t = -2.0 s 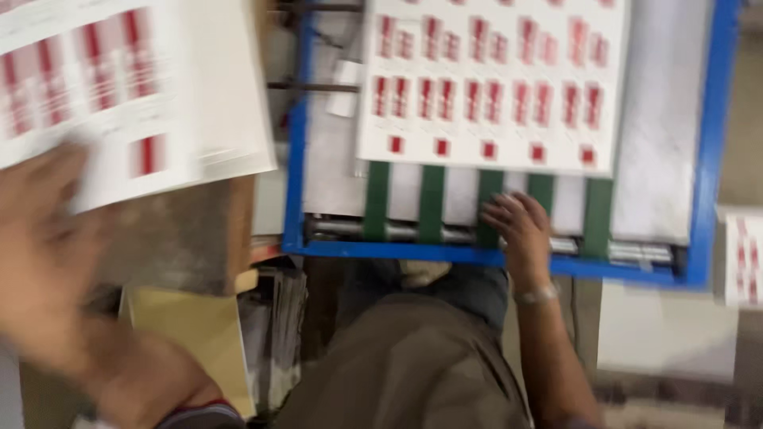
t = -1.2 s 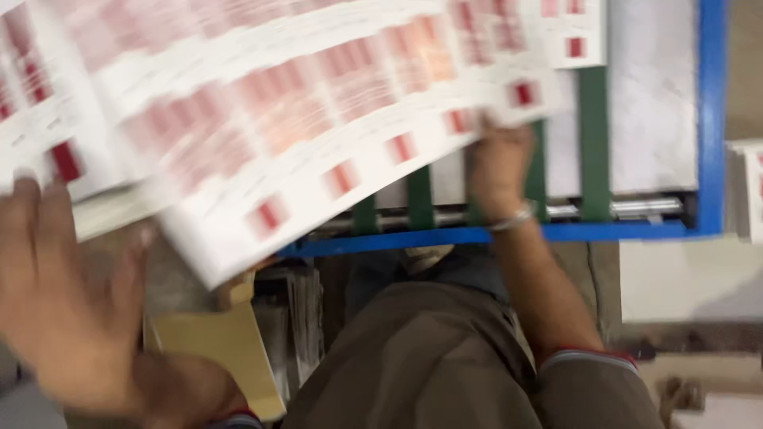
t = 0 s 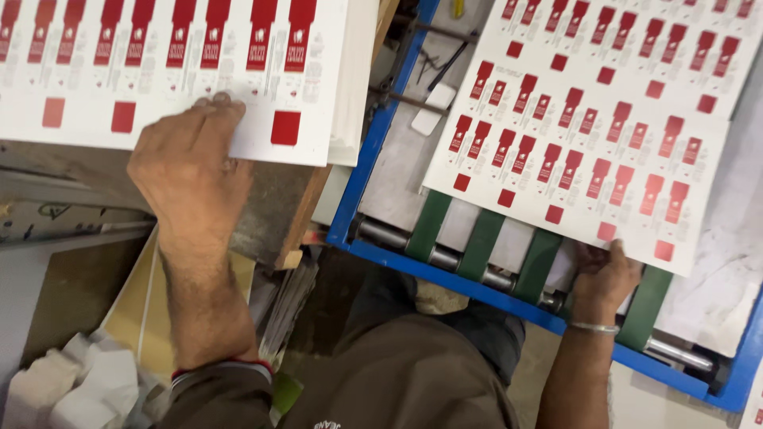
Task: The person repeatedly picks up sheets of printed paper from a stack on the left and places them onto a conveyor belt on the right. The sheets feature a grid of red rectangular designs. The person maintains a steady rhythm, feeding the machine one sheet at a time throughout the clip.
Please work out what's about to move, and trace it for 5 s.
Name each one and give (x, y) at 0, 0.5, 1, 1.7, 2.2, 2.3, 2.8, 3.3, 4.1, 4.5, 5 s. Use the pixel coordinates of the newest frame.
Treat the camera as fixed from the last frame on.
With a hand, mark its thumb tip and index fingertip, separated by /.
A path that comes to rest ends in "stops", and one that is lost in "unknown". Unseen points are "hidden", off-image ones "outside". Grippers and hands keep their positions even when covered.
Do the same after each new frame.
white sheet with red print: (575, 164) (634, 11) (634, 11) (634, 11) (634, 11) (634, 11) (634, 11) (634, 11) hidden hidden hidden
white sheet with red print: (161, 48) (154, 31) (461, 124) (577, 184) (589, 144) stops
white sheet with red print: hidden hidden (113, 13) (145, 31) (139, 40) (138, 36) (294, 111) (592, 138) (568, 169) (606, 140) (606, 140)
white sheet with red print: hidden hidden hidden hidden hidden hidden (36, 28) (36, 28) (141, 32) (138, 30) (294, 108)
left hand: (240, 126)/(234, 109) (253, 141)/(257, 107) (369, 210)/(351, 148) (271, 124)/(245, 93) (268, 133)/(244, 103) (253, 145)/(242, 105) (423, 247)/(438, 197) (291, 130)/(239, 62) (258, 123)/(246, 93) (232, 131)/(232, 88) (437, 258)/(441, 205)
right hand: (618, 241)/(619, 228) (531, 226)/(519, 208) (583, 201)/(592, 188) (632, 269)/(642, 264) (617, 249)/(611, 239) (606, 250)/(600, 242) (466, 245)/(463, 197) (645, 232)/(663, 223) (638, 252)/(646, 236) (599, 253)/(596, 245) (485, 216)/(481, 181)

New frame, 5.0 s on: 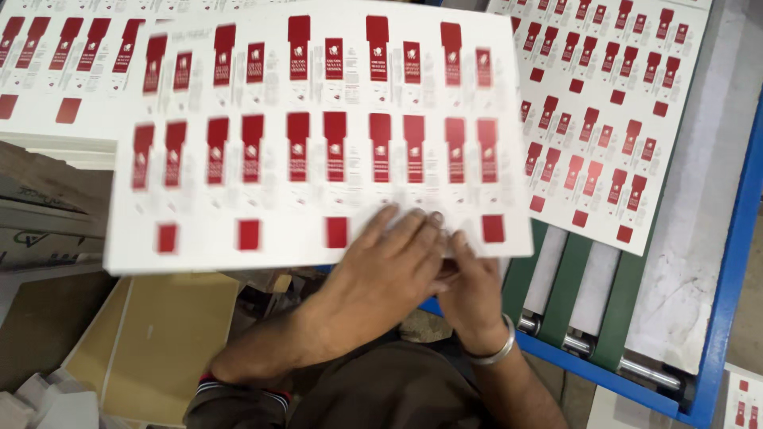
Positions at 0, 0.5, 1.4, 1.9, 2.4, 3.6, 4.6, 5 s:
white sheet with red print: (320, 141) (559, 202) (538, 183) (554, 150) stops
white sheet with red print: (60, 60) (60, 60) (170, 71) (168, 70) (299, 118) (543, 188) (563, 86) (563, 86)
white sheet with red print: hidden hidden hidden hidden (76, 51) (174, 71) (433, 141) (558, 208)
white sheet with red print: hidden hidden hidden hidden hidden hidden (131, 61) (171, 63)
left hand: (424, 278)/(428, 230) (283, 163)/(245, 104) (264, 155)/(249, 126) (257, 173)/(250, 137) (380, 243)/(396, 203) (270, 146)/(253, 124) (351, 224)/(326, 163) (269, 153)/(242, 109)
right hand: (465, 241)/(461, 210) (611, 270)/(617, 261) (602, 265)/(614, 251) (583, 255)/(578, 248) (461, 250)/(451, 210) (592, 255)/(594, 242) (532, 224)/(546, 204) (606, 280)/(621, 289)

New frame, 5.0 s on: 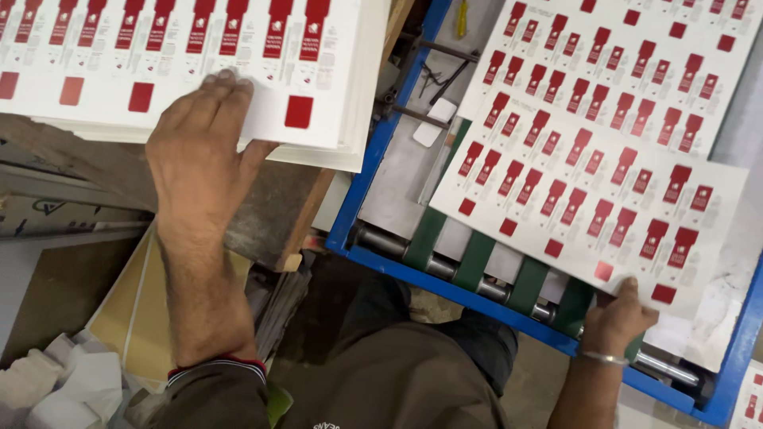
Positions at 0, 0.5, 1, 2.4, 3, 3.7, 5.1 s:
white sheet with red print: (587, 205) (557, 196) (611, 64) (611, 64) (611, 64) (611, 64) hidden
white sheet with red print: (161, 42) (168, 56) (165, 58) (561, 205) (566, 171) stops
white sheet with red print: hidden hidden hidden (167, 51) (169, 54) (383, 126) (566, 175)
white sheet with red print: hidden hidden hidden hidden hidden (83, 30) (174, 62)
left hand: (273, 140)/(243, 92) (253, 130)/(247, 110) (231, 128)/(237, 96) (258, 128)/(253, 106) (252, 146)/(254, 111) (383, 241)/(364, 178) (252, 152)/(255, 115)
right hand: (631, 278)/(645, 287) (613, 268)/(624, 255) (553, 259)/(541, 250) (604, 281)/(616, 270) (571, 269)/(563, 261) (512, 212)/(520, 186) (611, 252)/(606, 242)

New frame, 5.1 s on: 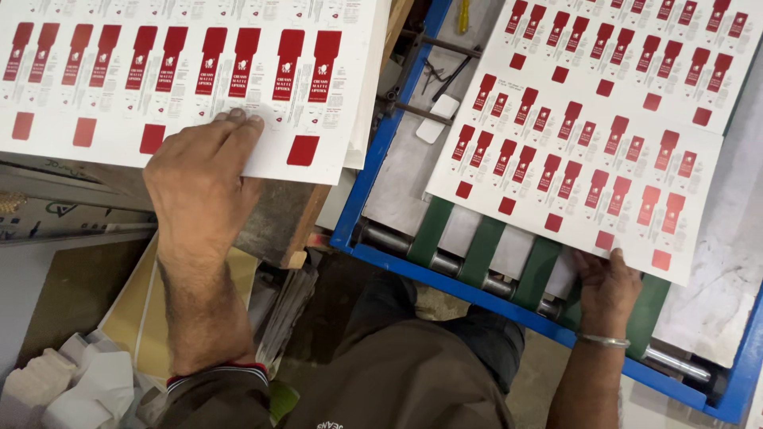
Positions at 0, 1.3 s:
white sheet with red print: (575, 173) (606, 76)
white sheet with red print: (173, 66) (594, 193)
left hand: (254, 153)/(256, 116) (268, 119)/(268, 98)
right hand: (621, 251)/(615, 241) (636, 273)/(649, 274)

